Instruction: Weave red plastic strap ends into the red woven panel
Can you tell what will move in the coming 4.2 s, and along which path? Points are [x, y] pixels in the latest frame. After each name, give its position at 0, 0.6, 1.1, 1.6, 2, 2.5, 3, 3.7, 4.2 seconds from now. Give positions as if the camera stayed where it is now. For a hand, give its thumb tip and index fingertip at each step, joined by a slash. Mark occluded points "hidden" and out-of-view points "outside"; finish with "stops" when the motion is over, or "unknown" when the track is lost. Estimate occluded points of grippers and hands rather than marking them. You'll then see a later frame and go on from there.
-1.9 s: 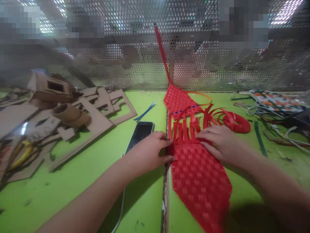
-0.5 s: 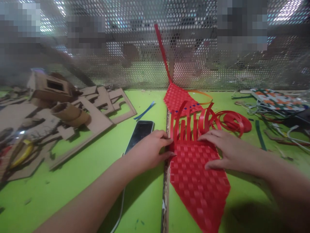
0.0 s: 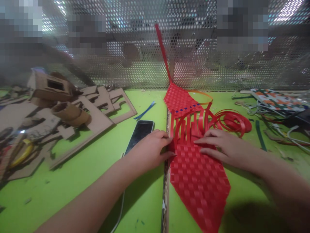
left hand: [175, 154]/[173, 144] [175, 154]/[173, 145] [175, 154]/[173, 146] [175, 154]/[173, 146] [175, 156]/[172, 146] [175, 155]/[172, 146] [175, 155]/[173, 149] [180, 161]/[172, 154] [175, 145]/[172, 151]
right hand: [203, 151]/[194, 144] [206, 142]/[197, 144] [207, 142]/[200, 145] [200, 145]/[198, 146] [201, 143]/[196, 146] [203, 144]/[192, 146] stops

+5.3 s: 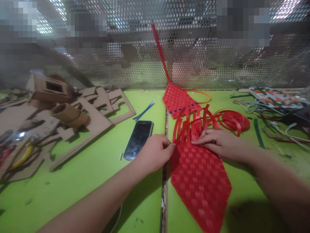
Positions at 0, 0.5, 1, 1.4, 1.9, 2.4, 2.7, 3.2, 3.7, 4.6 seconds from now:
left hand: [176, 145]/[168, 158] [175, 142]/[169, 153] [175, 142]/[168, 154] [173, 144]/[169, 152] [174, 143]/[169, 153] [173, 139]/[167, 151] [176, 138]/[171, 149] [174, 142]/[171, 150] [174, 139]/[168, 151] [173, 142]/[168, 151]
right hand: [200, 144]/[190, 145] [200, 144]/[190, 146] [200, 144]/[191, 146] [201, 143]/[190, 146] [201, 144]/[190, 146] [200, 144]/[191, 146] [201, 143]/[192, 146] [200, 144]/[190, 143] [198, 144]/[194, 143] [198, 144]/[197, 146]

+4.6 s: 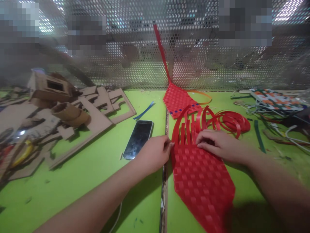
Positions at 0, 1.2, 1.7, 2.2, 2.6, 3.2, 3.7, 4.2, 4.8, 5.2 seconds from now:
left hand: [173, 143]/[168, 152] [172, 147]/[170, 152] [172, 147]/[168, 152] [171, 147]/[170, 152] [171, 147]/[169, 152] [171, 147]/[169, 152] [171, 147]/[170, 153] [171, 147]/[169, 153] [171, 147]/[168, 154] [172, 148]/[167, 158]
right hand: [198, 144]/[197, 147] [206, 142]/[210, 141] [212, 143]/[214, 144] [210, 142]/[218, 145] [203, 148]/[214, 151] [198, 147]/[206, 149] [198, 164]/[199, 148] [201, 167]/[202, 152] [201, 164]/[206, 158] [201, 164]/[205, 158]

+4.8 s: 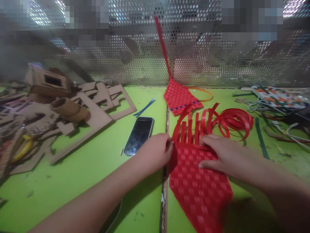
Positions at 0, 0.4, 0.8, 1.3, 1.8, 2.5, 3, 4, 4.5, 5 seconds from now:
left hand: [171, 143]/[168, 151] [172, 145]/[167, 154] [171, 146]/[168, 147] [171, 147]/[173, 150] [167, 153]/[173, 154] [174, 155]/[174, 155] [177, 161]/[188, 153] [171, 143]/[173, 147] stops
right hand: [201, 160]/[205, 155] [201, 161]/[205, 155] [201, 162]/[198, 149] [200, 161]/[196, 152] [200, 161]/[199, 154] [201, 161]/[200, 155] [201, 161]/[200, 153] [200, 161]/[191, 144] [199, 146]/[192, 146] [203, 144]/[197, 148]

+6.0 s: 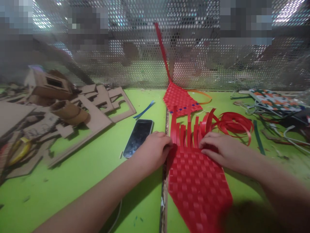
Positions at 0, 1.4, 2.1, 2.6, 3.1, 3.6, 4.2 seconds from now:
left hand: [168, 146]/[172, 150] [184, 166]/[178, 153] [176, 164]/[174, 150] [174, 161]/[171, 155] [171, 160]/[174, 156] [178, 178]/[172, 157] [180, 172]/[172, 158]
right hand: [203, 149]/[200, 152] [204, 164]/[194, 149] [203, 164]/[195, 153] [204, 164]/[195, 153] [208, 168]/[196, 153] [209, 167]/[196, 153] [209, 164]/[194, 154]

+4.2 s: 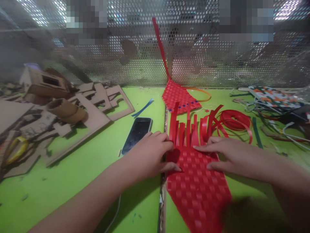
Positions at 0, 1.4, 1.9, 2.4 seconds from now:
thin metal tool: hidden [233, 150] [249, 159] [238, 143]
left hand: [179, 169]/[171, 156] [188, 161]/[195, 152] [187, 159]/[193, 153] [189, 158]/[194, 153]

